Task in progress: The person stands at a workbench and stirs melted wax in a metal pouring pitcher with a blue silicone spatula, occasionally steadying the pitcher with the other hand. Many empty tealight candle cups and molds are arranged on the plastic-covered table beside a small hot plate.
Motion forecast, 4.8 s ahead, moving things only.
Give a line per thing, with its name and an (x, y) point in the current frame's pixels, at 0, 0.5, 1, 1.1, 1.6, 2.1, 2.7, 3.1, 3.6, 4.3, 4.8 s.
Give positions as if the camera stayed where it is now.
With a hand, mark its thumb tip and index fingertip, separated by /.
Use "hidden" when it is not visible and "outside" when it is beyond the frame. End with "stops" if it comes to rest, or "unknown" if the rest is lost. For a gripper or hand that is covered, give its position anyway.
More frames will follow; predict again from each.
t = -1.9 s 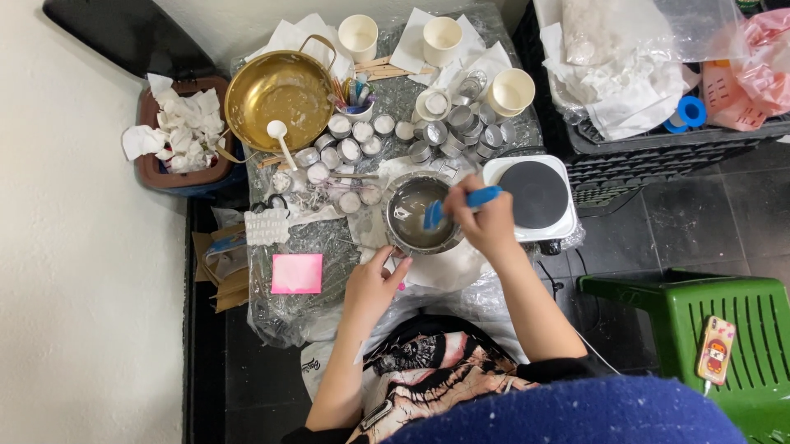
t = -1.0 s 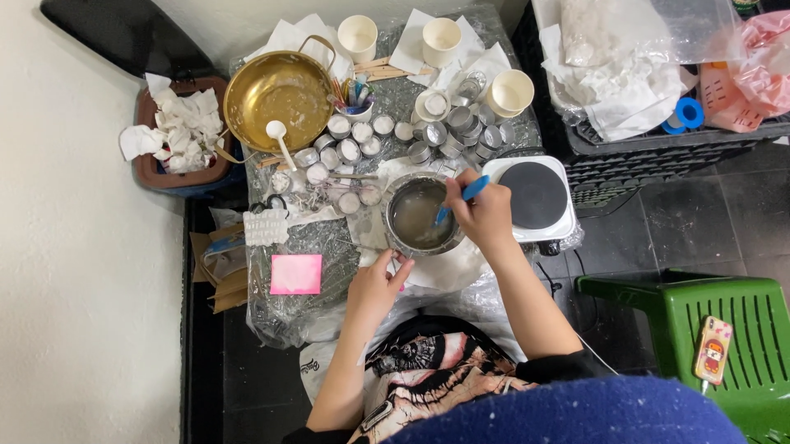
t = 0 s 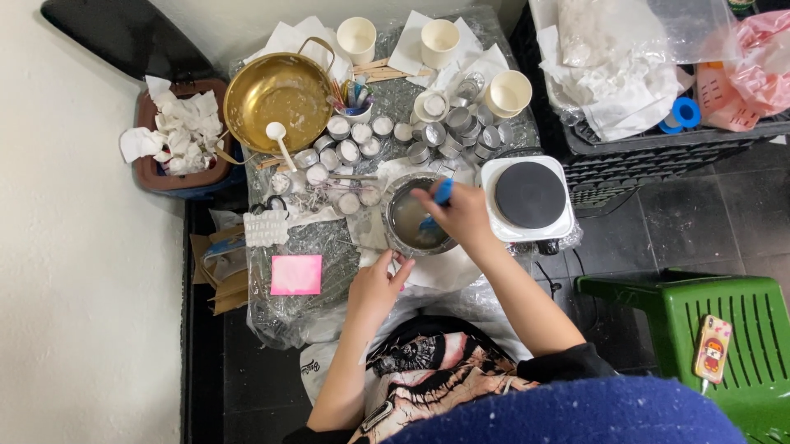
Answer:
blue silicone spatula: (437, 205) (446, 206) (443, 206) (448, 203) (460, 194) (450, 208) (449, 209) (457, 203) (456, 199) (450, 195) (443, 195)
right hand: (420, 190)/(438, 196) (424, 193)/(440, 205) (427, 188)/(442, 198) (429, 187)/(441, 199) (443, 180)/(451, 188) (444, 196)/(442, 206) (443, 196)/(444, 208) (447, 189)/(447, 202) (443, 188)/(443, 200) (436, 188)/(440, 197) (429, 191)/(437, 195)

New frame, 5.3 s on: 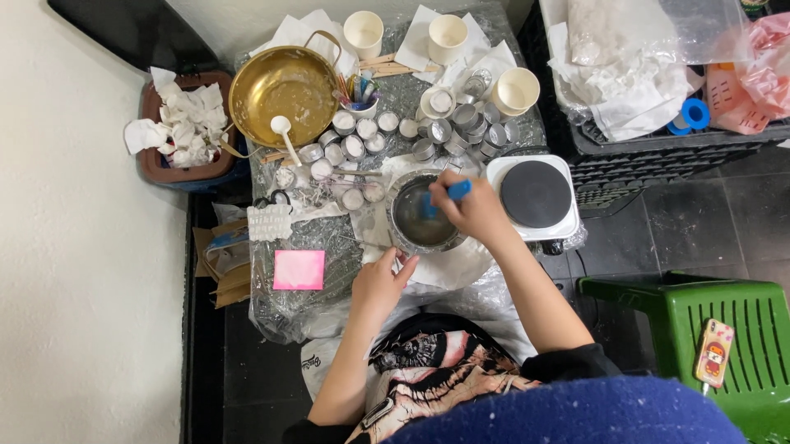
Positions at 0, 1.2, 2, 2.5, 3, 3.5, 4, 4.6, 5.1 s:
blue silicone spatula: (446, 196) (451, 199) (468, 232) (455, 202) (460, 230) (457, 207) (471, 212) (474, 213) (460, 214)
right hand: (431, 192)/(439, 196) (437, 185)/(444, 194) (459, 242)/(459, 231) (448, 213)/(443, 201) (450, 238)/(448, 230) (448, 217)/(444, 207) (462, 221)/(460, 213) (455, 214)/(464, 214) (447, 211)/(456, 218)

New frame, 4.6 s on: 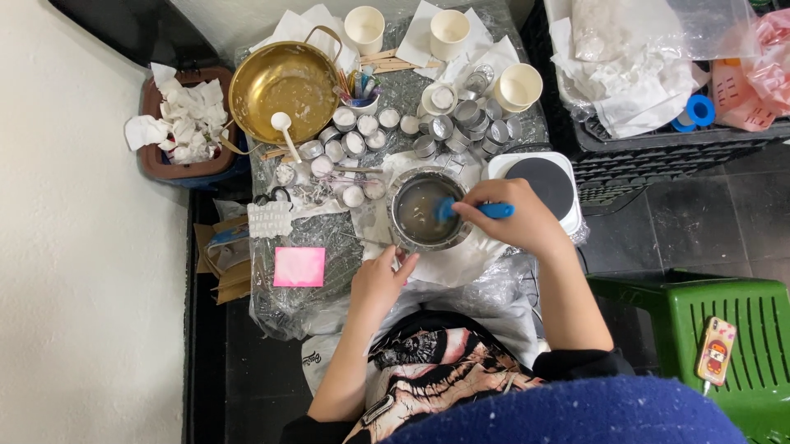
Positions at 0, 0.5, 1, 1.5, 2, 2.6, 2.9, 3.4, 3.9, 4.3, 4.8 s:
blue silicone spatula: (474, 211) (460, 212) (463, 206) (460, 206) (452, 213) (452, 203) (450, 213) (453, 213) (453, 203) stops
right hand: (455, 211)/(464, 211) (447, 208)/(456, 216) (446, 199)/(454, 211) (446, 196)/(457, 211) (443, 199)/(453, 213) (441, 196)/(450, 213) stops

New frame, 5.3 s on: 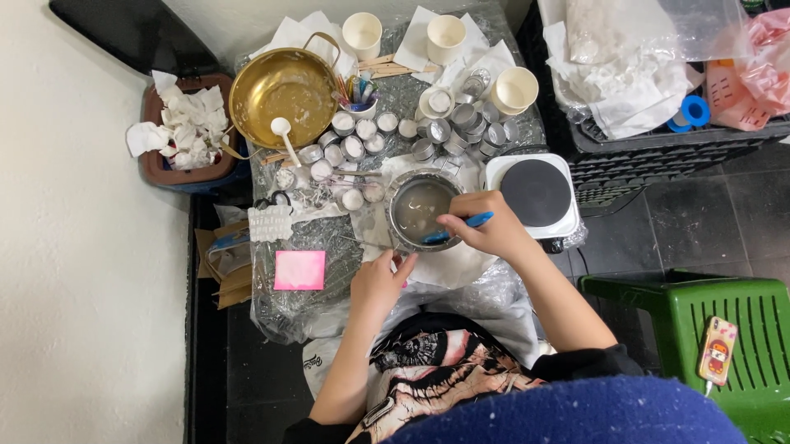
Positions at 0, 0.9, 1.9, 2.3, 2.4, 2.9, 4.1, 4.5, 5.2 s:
left hand: (416, 257)/(398, 268) (414, 258)/(399, 269) (417, 258)/(399, 273) (417, 258)/(398, 272) (417, 258)/(397, 270) (417, 258)/(398, 272) (386, 240)/(369, 222) (386, 245)/(372, 226) (410, 275)/(393, 253)
right hand: (439, 219)/(452, 227) (440, 205)/(445, 230) (444, 207)/(453, 228) (451, 197)/(457, 212) (447, 208)/(459, 224) (441, 210)/(451, 222) (460, 208)/(462, 220) (449, 213)/(452, 225) (449, 212)/(452, 219)

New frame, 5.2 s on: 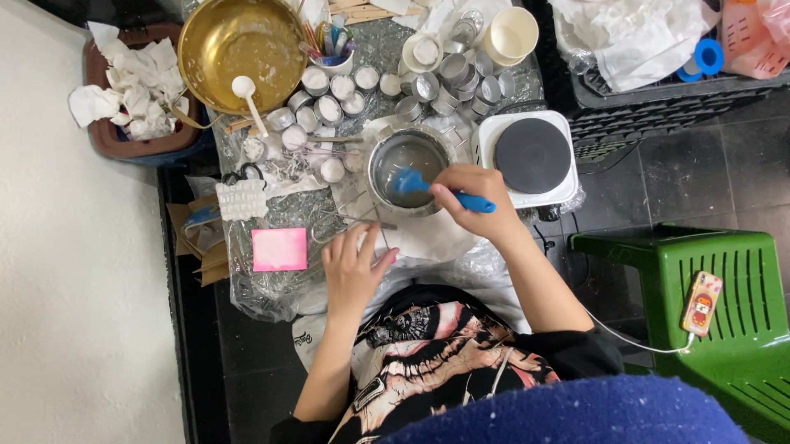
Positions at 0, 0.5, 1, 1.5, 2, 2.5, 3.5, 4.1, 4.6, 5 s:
blue silicone spatula: (447, 194) (449, 189) (447, 196) (446, 188) (458, 196) (455, 187) (456, 191) (455, 183) (464, 190) (457, 191)
left hand: (396, 250)/(376, 227) (376, 238)/(368, 219) (376, 235)/(371, 227) (374, 234)/(368, 230) (415, 242)/(404, 226) (417, 246)/(414, 220) (416, 247)/(411, 229) (405, 251)/(407, 233) (397, 226)/(385, 199) (386, 217)/(382, 202)
right hand: (437, 184)/(440, 191) (441, 179)/(441, 187) (435, 186)/(438, 196) (438, 180)/(441, 190) (451, 177)/(450, 196) (453, 169)/(451, 190) (449, 172)/(449, 193) (451, 168)/(444, 183) (459, 169)/(456, 190) (453, 172)/(449, 190)

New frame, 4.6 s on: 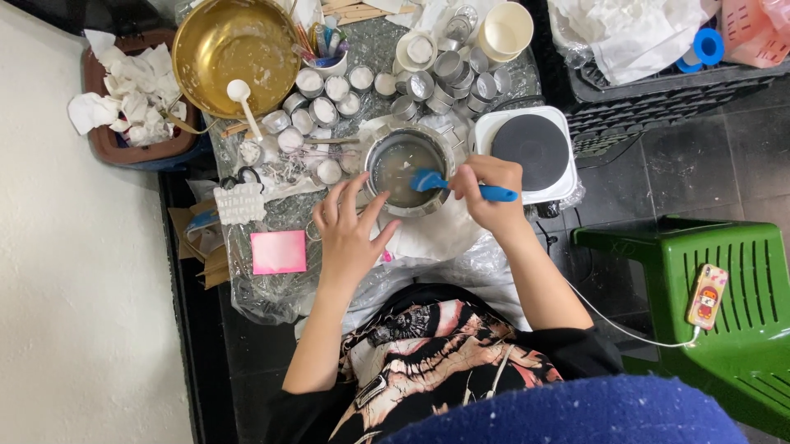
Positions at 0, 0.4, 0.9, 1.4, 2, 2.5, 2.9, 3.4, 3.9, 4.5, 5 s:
blue silicone spatula: (464, 187) (457, 188) (457, 188) (450, 198) (452, 187) (450, 183) (468, 181) (447, 184) (446, 179) (441, 180) (438, 181)
metal pouring pitcher: (409, 170) (409, 170) (409, 170) (409, 170) (409, 170) (409, 170) (409, 170) (409, 170) (407, 163) (404, 157) (400, 152)
left hand: (397, 224)/(385, 197) (386, 215)/(381, 200) (375, 207)/(370, 205) (378, 193)/(379, 193) (389, 190)/(381, 179) (375, 195)/(372, 191) (374, 228)/(355, 197) (390, 236)/(371, 210) (384, 227)/(367, 207) (366, 210)/(355, 183) (353, 199)/(329, 177)
right hand: (458, 165)/(456, 188) (453, 169)/(449, 187) (450, 171)/(451, 190) (439, 182)/(441, 197) (443, 173)/(444, 185) (441, 173)/(444, 183) (457, 164)/(457, 180) (435, 173)/(440, 186) (441, 164)/(440, 181) (429, 175)/(434, 180) (438, 201)/(463, 173)

